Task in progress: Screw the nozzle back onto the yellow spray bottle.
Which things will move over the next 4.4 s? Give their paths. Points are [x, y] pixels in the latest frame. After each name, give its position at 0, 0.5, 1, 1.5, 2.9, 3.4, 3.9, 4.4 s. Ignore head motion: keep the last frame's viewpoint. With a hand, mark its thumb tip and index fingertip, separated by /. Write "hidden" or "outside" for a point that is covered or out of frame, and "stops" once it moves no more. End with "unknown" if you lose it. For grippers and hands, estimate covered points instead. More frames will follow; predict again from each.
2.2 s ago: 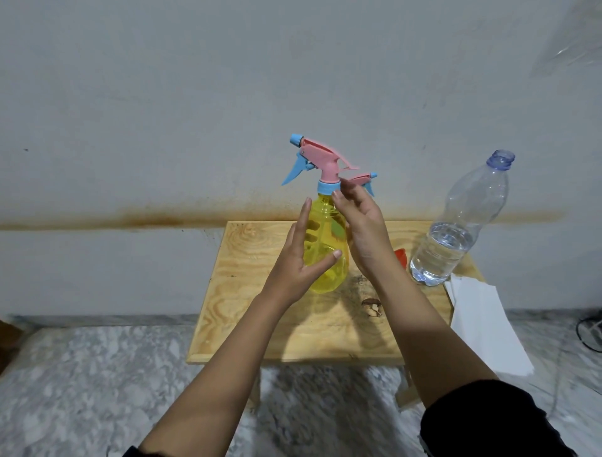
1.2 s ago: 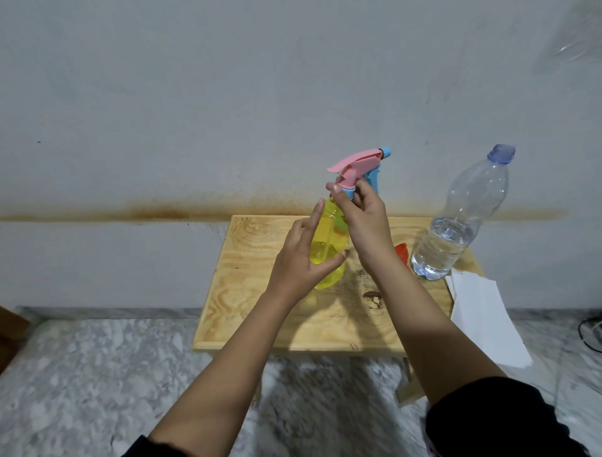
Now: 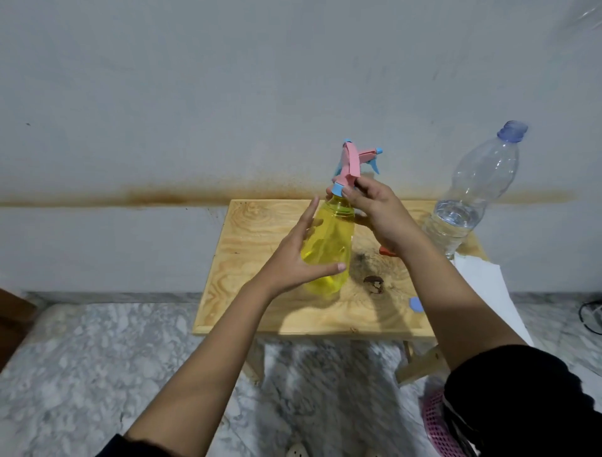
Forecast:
yellow spray bottle: [328, 245] [337, 259] [393, 288] [369, 313] [341, 328] [342, 332] [341, 329] [324, 292]
pink and blue spray nozzle: [349, 164] [340, 178] [367, 195] [354, 226] [313, 257] [313, 257] [312, 255] [320, 221]
left hand: [345, 263]/[318, 193] [357, 266]/[317, 206] [400, 288]/[346, 233] [373, 315]/[339, 262] [263, 311]/[256, 319] [257, 319]/[251, 323] [255, 319]/[250, 322] [303, 292]/[300, 281]
right hand: [340, 188]/[331, 181] [331, 193]/[327, 192] [340, 201]/[339, 191] [329, 234]/[333, 236] [309, 269]/[310, 270] [308, 270]/[309, 272] [307, 267]/[307, 266] [310, 234]/[314, 232]

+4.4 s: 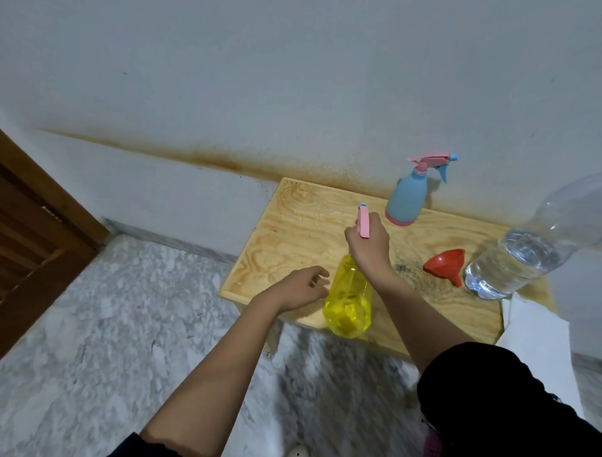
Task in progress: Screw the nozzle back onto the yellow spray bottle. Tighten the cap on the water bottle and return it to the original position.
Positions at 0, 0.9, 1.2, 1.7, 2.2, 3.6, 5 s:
yellow spray bottle: [349, 297] [360, 200] [363, 191] [359, 187] stops
pink and blue spray nozzle: [364, 221] [375, 150] [374, 148] [375, 140] stops
clear plastic water bottle: [536, 240] hidden hidden hidden hidden [568, 230] [553, 238]
blue bottle cap: hidden hidden hidden hidden hidden [474, 313] outside
left hand: [329, 289]/[329, 277] [367, 209]/[364, 173] [366, 201]/[368, 163] [355, 195]/[355, 169] [354, 193]/[351, 172] [588, 238]/[565, 184] [581, 237]/[572, 183]
right hand: [350, 232]/[355, 230] [361, 164]/[383, 149] [361, 159]/[386, 146] [364, 154]/[389, 141] [363, 152]/[386, 146] [466, 325]/[478, 325] outside

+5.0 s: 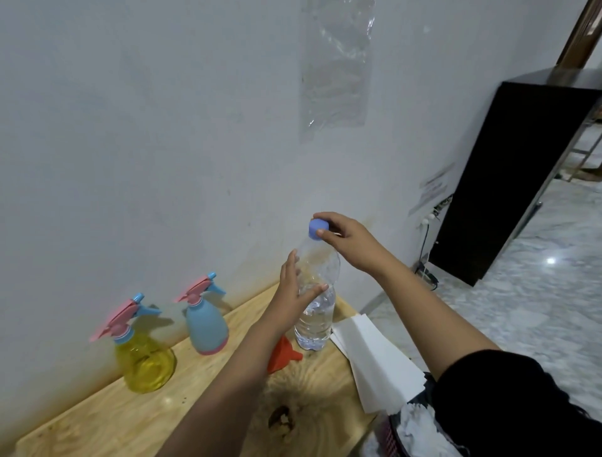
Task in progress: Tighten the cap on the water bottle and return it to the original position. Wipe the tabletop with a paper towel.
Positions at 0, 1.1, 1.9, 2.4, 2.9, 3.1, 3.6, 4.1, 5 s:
clear plastic water bottle: [316, 287] [317, 286] [297, 267] [276, 259] [284, 217] [283, 211] [290, 208] [296, 213] [308, 232]
blue bottle cap: [319, 228] [317, 230] [314, 230] [305, 224] [294, 192] [283, 191] [278, 189] stops
red funnel: [283, 355] [283, 355] [290, 356] [271, 344] [254, 314] [252, 307] [256, 310] stops
left hand: [327, 283]/[295, 249] [324, 286]/[290, 251] [293, 368]/[295, 324] [281, 351]/[265, 325] [268, 307]/[247, 302] [264, 298]/[244, 297] [267, 306]/[244, 302] [265, 306]/[243, 305] [360, 343]/[363, 325]
right hand: [316, 230]/[311, 217] [303, 231]/[317, 227] [301, 311]/[319, 272] [292, 308]/[314, 274] [282, 271]/[299, 241] [275, 265]/[290, 239] [274, 265]/[287, 233] [277, 269]/[291, 241] [377, 353]/[383, 345]

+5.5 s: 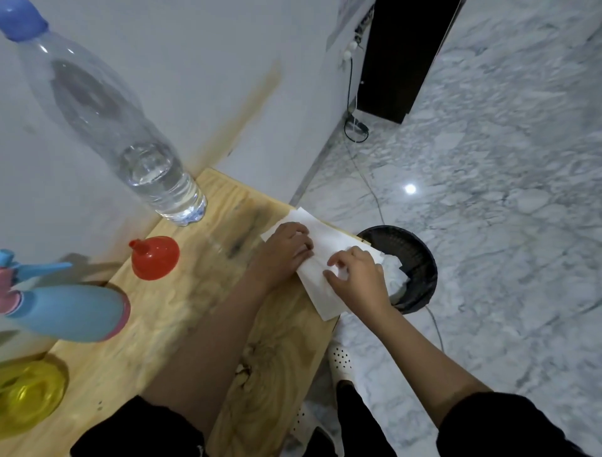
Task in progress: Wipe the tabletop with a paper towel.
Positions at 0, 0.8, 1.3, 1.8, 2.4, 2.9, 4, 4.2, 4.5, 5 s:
white paper towel: [321, 262] [323, 257] [327, 253] [324, 256] [321, 228] [227, 180] [60, 416] [135, 399] [148, 396] [151, 390]
stack of white paper towels: hidden hidden hidden hidden hidden [357, 266] [281, 280] stops
left hand: [308, 252]/[308, 250] [304, 235]/[302, 235] [291, 224]/[301, 224] [297, 253]/[303, 234] [271, 178]/[274, 173] outside/[14, 143] outside outside outside outside
right hand: [325, 267]/[329, 261] [336, 243]/[334, 240] [357, 240]/[346, 242] [336, 266]/[334, 244] [347, 169]/[341, 163] [185, 82]/[167, 82] [109, 413]/[93, 435] [165, 395]/[156, 401] [148, 386]/[145, 386] [121, 368]/[120, 366]

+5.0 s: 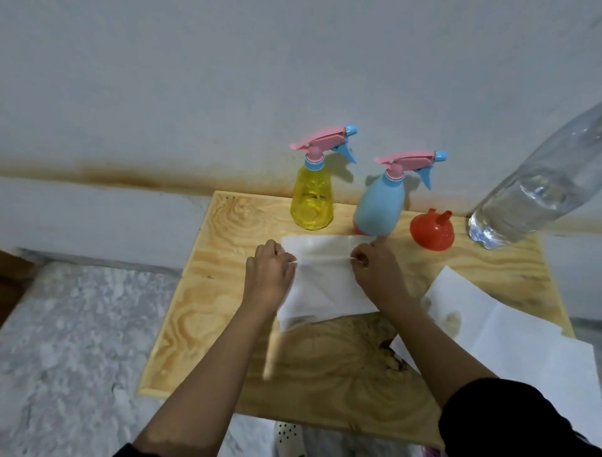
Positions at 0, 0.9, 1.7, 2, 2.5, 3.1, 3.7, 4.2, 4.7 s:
white paper towel: [325, 280] [333, 283] [323, 291] [320, 286] [334, 287] [316, 280] [277, 239] [269, 235] [248, 238]
left hand: [292, 261]/[292, 256] [253, 315]/[228, 293] [237, 318]/[213, 292] [233, 317]/[209, 290] [233, 317]/[210, 290] [231, 317]/[209, 289] [228, 315]/[208, 290] stops
right hand: [356, 257]/[353, 255] [374, 302]/[400, 276] [313, 289]/[352, 253] [289, 278]/[312, 248] [285, 281]/[295, 252] [265, 281]/[283, 248] [236, 248]/[251, 215] [235, 231]/[251, 200] [215, 247]/[218, 225]

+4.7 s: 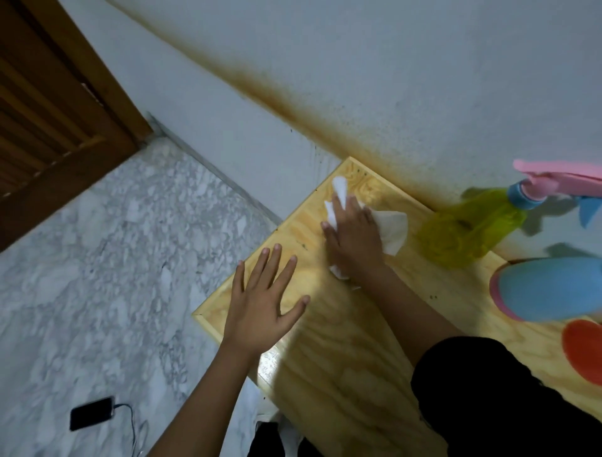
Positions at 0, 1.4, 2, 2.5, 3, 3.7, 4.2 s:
white paper towel: [362, 228] [538, 372] [514, 398] [399, 399] outside outside outside
left hand: [306, 294]/[293, 256] [293, 309]/[273, 266] [291, 311]/[273, 263] [288, 330]/[277, 271] [292, 357]/[280, 298] outside/[288, 415] outside
right hand: [326, 219]/[336, 196] [450, 339]/[458, 305] [473, 366]/[509, 361] [364, 402]/[371, 369] outside/[424, 452] outside outside

